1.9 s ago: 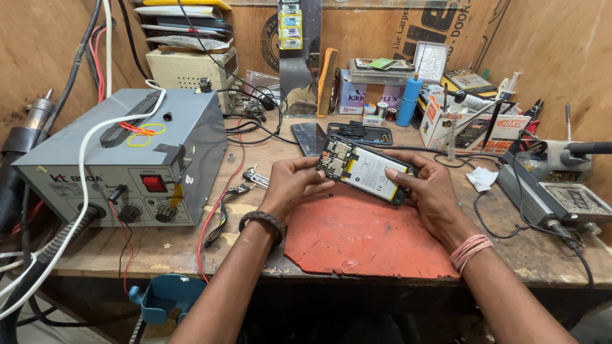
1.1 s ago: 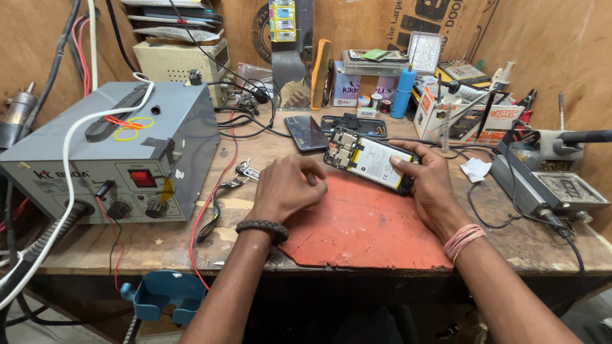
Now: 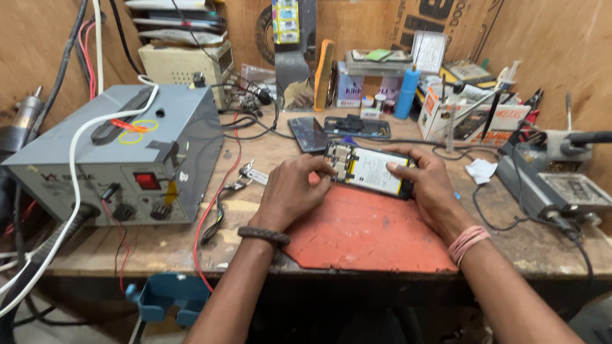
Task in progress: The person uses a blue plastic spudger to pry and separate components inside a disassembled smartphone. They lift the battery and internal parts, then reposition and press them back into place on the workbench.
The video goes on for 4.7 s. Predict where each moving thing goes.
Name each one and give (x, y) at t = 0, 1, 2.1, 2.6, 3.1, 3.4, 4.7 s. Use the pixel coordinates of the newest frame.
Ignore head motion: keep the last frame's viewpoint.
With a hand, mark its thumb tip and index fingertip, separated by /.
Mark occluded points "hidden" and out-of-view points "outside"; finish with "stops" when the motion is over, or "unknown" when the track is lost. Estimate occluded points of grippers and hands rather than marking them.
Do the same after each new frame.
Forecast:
left hand: (325, 178)/(330, 172) (332, 176)/(331, 173) (324, 174)/(328, 171) (330, 173)/(327, 169) (326, 164)/(309, 140) (328, 174)/(315, 145) (328, 177)/(328, 156)

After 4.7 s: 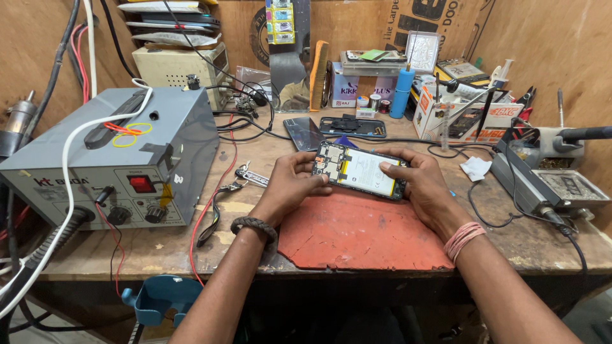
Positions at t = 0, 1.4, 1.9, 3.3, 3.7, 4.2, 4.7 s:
left hand: (324, 178)/(323, 157) (315, 163)/(318, 162) (315, 170)/(321, 149) (313, 163)/(320, 150) (313, 163)/(319, 150) (317, 162)/(321, 144) (320, 171)/(328, 166)
right hand: (383, 166)/(376, 154) (372, 174)/(370, 157) (376, 171)/(375, 156) (371, 175)/(370, 157) (372, 173)/(370, 156) (373, 172)/(371, 155) (377, 168)/(375, 157)

